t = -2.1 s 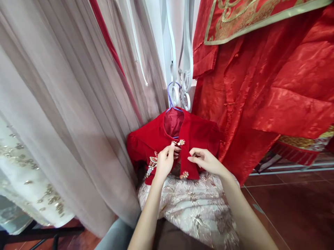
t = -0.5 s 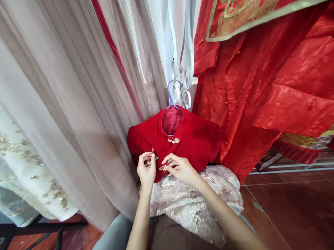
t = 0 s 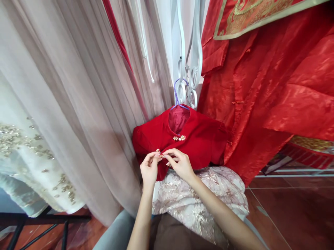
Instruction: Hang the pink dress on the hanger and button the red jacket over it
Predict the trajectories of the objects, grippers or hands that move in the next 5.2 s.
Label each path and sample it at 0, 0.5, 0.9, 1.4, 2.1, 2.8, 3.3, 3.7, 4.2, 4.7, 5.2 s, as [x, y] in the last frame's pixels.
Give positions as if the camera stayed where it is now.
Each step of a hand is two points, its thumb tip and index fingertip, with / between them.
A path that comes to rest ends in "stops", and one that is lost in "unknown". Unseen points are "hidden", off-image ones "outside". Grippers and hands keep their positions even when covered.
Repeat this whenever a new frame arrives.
left hand: [159, 153]/[159, 154] [163, 157]/[160, 154] [164, 157]/[163, 154] [159, 165]/[159, 164] [167, 173]/[167, 171] [169, 173]/[169, 170] [167, 169]/[167, 167] [169, 172]/[168, 168] [170, 172]/[168, 170] [142, 163]/[141, 164] [167, 172]/[167, 170]
right hand: [166, 156]/[163, 155] [165, 155]/[163, 151] [166, 155]/[164, 151] [176, 163]/[175, 162] [173, 171]/[171, 165] [171, 173]/[166, 163] [171, 170]/[168, 160] [171, 169]/[167, 162] [172, 170]/[167, 163] [192, 154]/[188, 151] [177, 169]/[175, 167]

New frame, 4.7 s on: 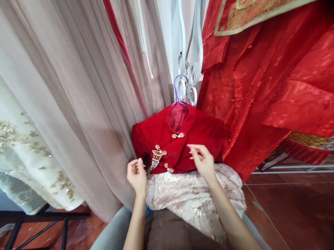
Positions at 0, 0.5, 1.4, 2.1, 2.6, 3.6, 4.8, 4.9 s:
red velvet jacket: [178, 142] [178, 141] [178, 142] [179, 142] [182, 141] [179, 124] [146, 157] [150, 163]
pink brocade dress: [192, 197] [192, 197] [192, 197] [192, 197] [192, 197] [192, 197] [187, 174] [188, 174]
left hand: [142, 160]/[141, 161] [167, 169]/[166, 167] [166, 161]/[164, 159] [164, 148]/[155, 146] [180, 136]/[181, 137] [154, 138]/[144, 125] [146, 139]/[147, 139] [153, 145]/[152, 144]
right hand: [192, 151]/[187, 148] [176, 166]/[174, 164] [177, 175]/[174, 172] [181, 178]/[178, 176] [183, 176]/[180, 175] [184, 138]/[194, 129] [209, 118]/[209, 125] [209, 118]/[209, 124]

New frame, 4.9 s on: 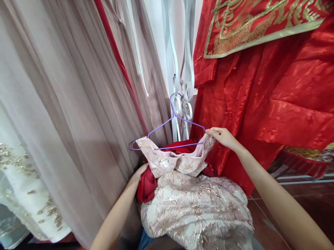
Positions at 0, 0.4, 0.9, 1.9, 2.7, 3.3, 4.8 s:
red velvet jacket: [148, 181] [140, 184] stops
pink brocade dress: [187, 195] [185, 196] [187, 196] [188, 196] [189, 196] [190, 202] [189, 199]
left hand: [151, 159]/[151, 159] [132, 142]/[136, 140] [143, 140]/[144, 137] [152, 145]/[153, 144] [157, 137]/[157, 138] [159, 138]/[159, 139] [155, 138]/[156, 139]
right hand: [206, 132]/[207, 137] [213, 132]/[211, 131] [210, 132]/[209, 132] [235, 143]/[235, 142] [253, 133]/[252, 135] [236, 184]/[229, 168] unknown

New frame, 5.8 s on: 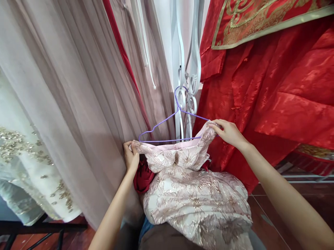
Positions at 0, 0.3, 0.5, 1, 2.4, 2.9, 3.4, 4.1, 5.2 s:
red velvet jacket: [144, 177] [144, 177] [144, 177] [144, 177] hidden [145, 159] [172, 135] [179, 123] [183, 135]
pink brocade dress: [188, 190] [188, 188] [188, 188] [188, 190] [189, 198] stops

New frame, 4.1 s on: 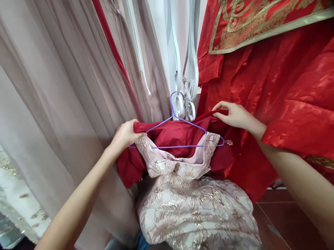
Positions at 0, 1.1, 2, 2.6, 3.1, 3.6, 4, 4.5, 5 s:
red velvet jacket: [175, 135] [182, 145] [183, 154] [181, 154] [181, 153] [179, 155] stops
left hand: [146, 134]/[141, 130] [171, 150]/[168, 151] [166, 135]/[160, 129] [154, 126]/[146, 138] [149, 167]/[148, 165] [171, 155]/[163, 148] [169, 160]/[167, 154] [174, 161]/[172, 158] [176, 162]/[176, 159]
right hand: [213, 113]/[213, 112] [180, 159]/[182, 158] [204, 129]/[201, 129] [204, 125]/[201, 129] [208, 165]/[208, 167] [184, 157]/[185, 146] [181, 163]/[179, 158] stops

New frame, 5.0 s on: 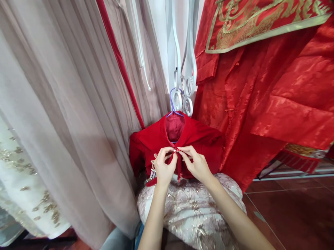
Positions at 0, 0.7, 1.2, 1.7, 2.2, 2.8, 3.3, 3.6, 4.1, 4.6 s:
left hand: [175, 154]/[175, 151] [179, 153]/[182, 151] [178, 151]/[180, 152] [168, 153]/[176, 152] [177, 172]/[182, 172] [164, 167]/[161, 162] [160, 160]/[155, 159] [159, 161]/[157, 160] stops
right hand: [181, 155]/[177, 151] [184, 150]/[180, 145] [185, 150]/[182, 144] [182, 170]/[185, 174] [179, 169]/[180, 168] [176, 175]/[181, 172] [172, 178]/[169, 174] [165, 163]/[162, 159] [162, 160]/[159, 158] [161, 161]/[159, 154]

